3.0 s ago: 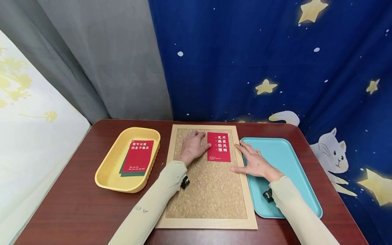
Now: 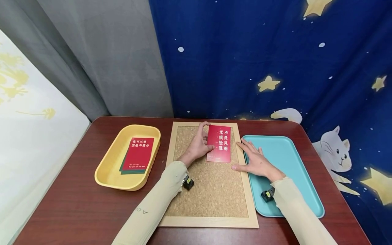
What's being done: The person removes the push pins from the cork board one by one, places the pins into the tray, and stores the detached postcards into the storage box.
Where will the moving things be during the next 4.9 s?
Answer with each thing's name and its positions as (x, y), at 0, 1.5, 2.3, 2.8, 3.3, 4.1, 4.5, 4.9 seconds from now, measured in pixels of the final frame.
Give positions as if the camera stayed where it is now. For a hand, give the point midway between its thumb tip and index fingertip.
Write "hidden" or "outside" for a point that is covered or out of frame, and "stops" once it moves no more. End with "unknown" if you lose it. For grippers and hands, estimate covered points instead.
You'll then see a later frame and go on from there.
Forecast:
red postcard with vertical white text: (219, 144) (214, 141) (210, 140) (208, 138) (202, 140) (192, 138) (188, 138) (182, 137)
left hand: (209, 136) (204, 132) (200, 131) (196, 130) (192, 132) (180, 131) (174, 132) (168, 132)

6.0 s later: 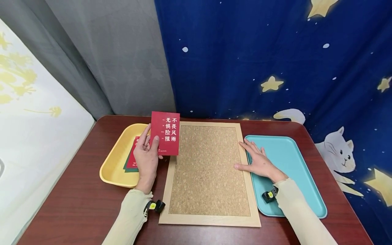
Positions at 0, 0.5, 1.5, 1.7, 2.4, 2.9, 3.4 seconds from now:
red postcard with vertical white text: (165, 133) (155, 137) (140, 139) (139, 141) (139, 145) (144, 152) (146, 154)
left hand: (150, 130) (140, 133) (122, 137) (120, 138) (122, 138) (124, 144) unknown

